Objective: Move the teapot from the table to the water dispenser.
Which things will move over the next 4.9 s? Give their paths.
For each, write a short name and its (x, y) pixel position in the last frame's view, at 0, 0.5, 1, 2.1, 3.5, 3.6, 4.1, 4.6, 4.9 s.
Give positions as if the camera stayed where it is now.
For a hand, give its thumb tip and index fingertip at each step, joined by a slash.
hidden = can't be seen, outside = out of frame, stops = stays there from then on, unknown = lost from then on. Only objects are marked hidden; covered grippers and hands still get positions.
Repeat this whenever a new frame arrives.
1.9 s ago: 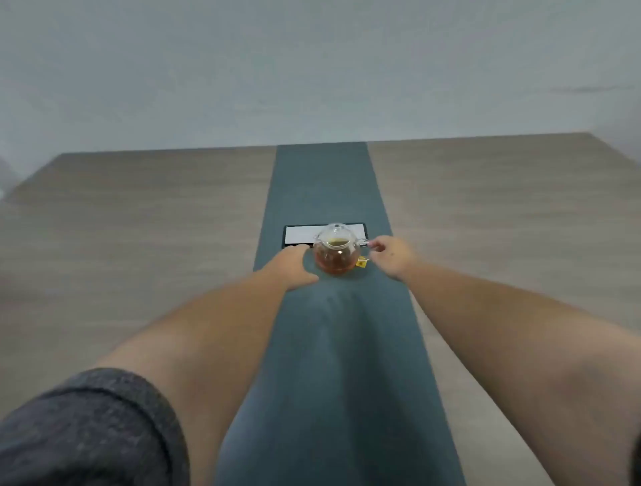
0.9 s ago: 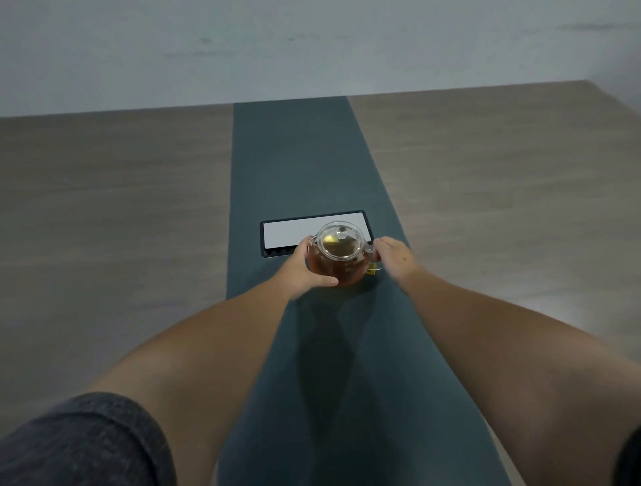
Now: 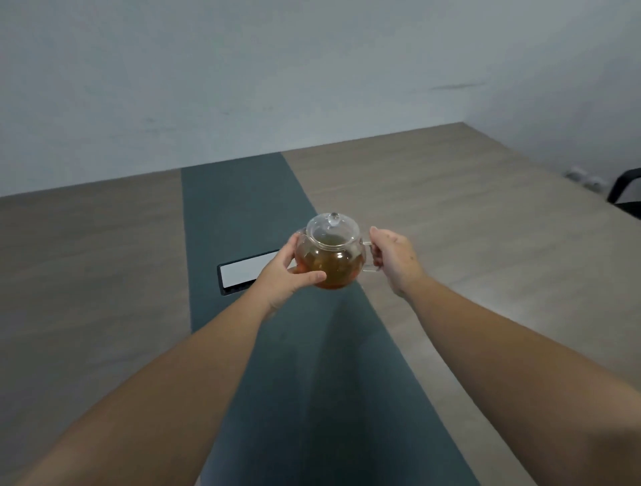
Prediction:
glass teapot with tea: (332, 259) (545, 263) outside outside outside outside outside outside outside
clear glass teapot lid: (333, 227) (580, 222) outside outside outside outside outside outside outside
left hand: (325, 278)/(302, 231) (540, 289)/(503, 217) outside outside outside outside outside outside outside
right hand: (371, 231)/(379, 248) (634, 239)/outside outside unknown

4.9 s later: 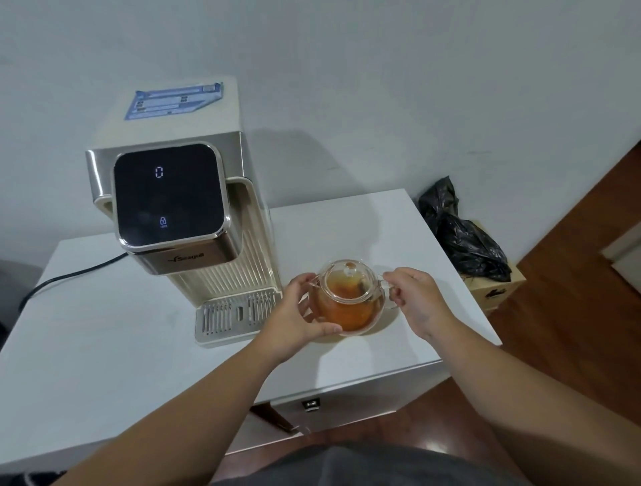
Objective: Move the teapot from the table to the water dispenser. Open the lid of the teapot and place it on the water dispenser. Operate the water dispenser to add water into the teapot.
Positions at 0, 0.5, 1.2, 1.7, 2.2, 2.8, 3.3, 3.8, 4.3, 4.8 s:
glass teapot with tea: (347, 302) (348, 304) (348, 302) (348, 303) (349, 303) (350, 302) (326, 304) (252, 311) (234, 314) (228, 318)
clear glass teapot lid: (349, 279) (350, 281) (358, 240) (332, 251) (329, 260) (323, 261) stops
left hand: (340, 332)/(318, 276) (347, 279)/(338, 250) (357, 229)/(353, 222) (344, 242)/(338, 235) (338, 261)/(333, 246) (349, 332)/(323, 269) (323, 340)/(294, 283) (239, 343)/(213, 286) (217, 344)/(200, 287) (213, 345)/(198, 289)
right hand: (383, 276)/(395, 289) (382, 278)/(395, 290) (381, 275)/(395, 291) (382, 276)/(403, 291) (382, 276)/(403, 289) (382, 275)/(399, 288) (359, 272)/(374, 284) (287, 274)/(302, 288) (275, 281)/(286, 297) (267, 285)/(279, 302)

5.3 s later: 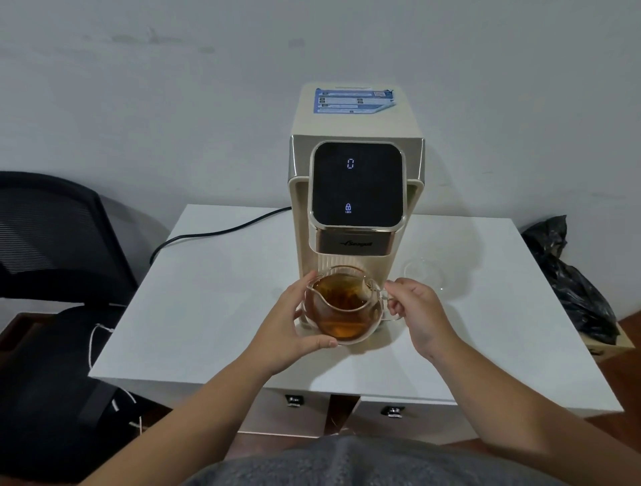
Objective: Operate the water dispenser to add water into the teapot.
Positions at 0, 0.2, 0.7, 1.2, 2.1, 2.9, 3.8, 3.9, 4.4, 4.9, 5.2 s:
right hand: (384, 284)/(389, 303) (387, 281)/(384, 294) (400, 219)/(379, 184) (359, 230)/(343, 203) (368, 225)/(339, 205) (369, 226)/(341, 204) (391, 211)/(368, 171) (399, 204)/(376, 170) (394, 220)/(369, 190) (429, 210)/(412, 169) (420, 268)/(407, 262)

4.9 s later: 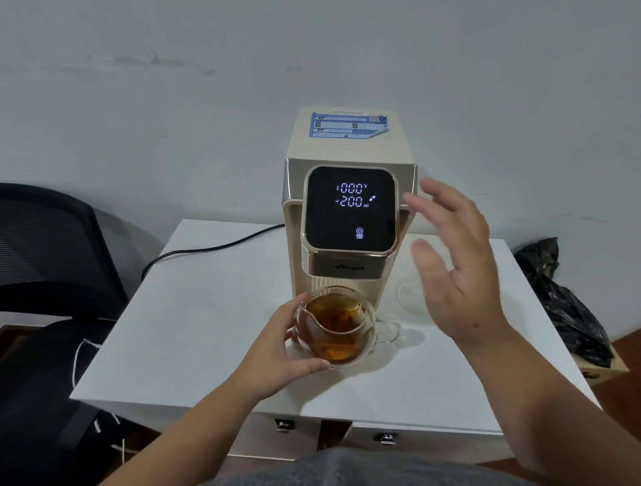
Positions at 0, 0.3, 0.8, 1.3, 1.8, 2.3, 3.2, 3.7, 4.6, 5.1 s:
right hand: (421, 236)/(404, 196) (412, 291)/(400, 284) (379, 316)/(378, 335) (380, 315)/(382, 337) (380, 314)/(381, 337) (381, 314)/(379, 337) (382, 314)/(374, 333) stops

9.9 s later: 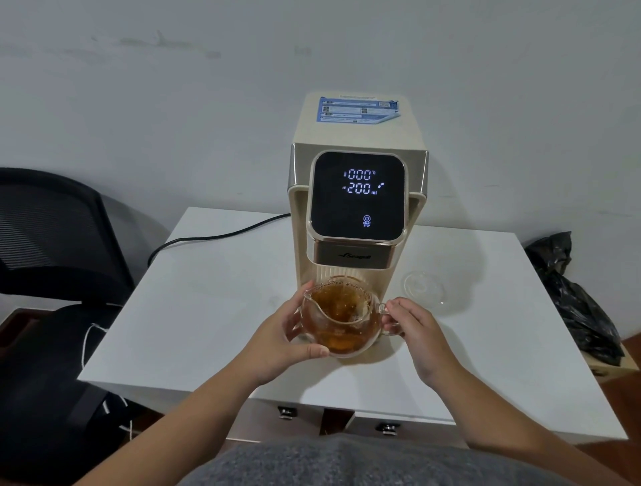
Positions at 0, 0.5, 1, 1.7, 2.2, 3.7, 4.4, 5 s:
right hand: (388, 305)/(377, 318) (388, 305)/(379, 320) (387, 304)/(379, 320) (387, 305)/(379, 319) (387, 305)/(378, 320) (387, 304)/(379, 319) (393, 300)/(384, 316) (451, 207)/(433, 184)

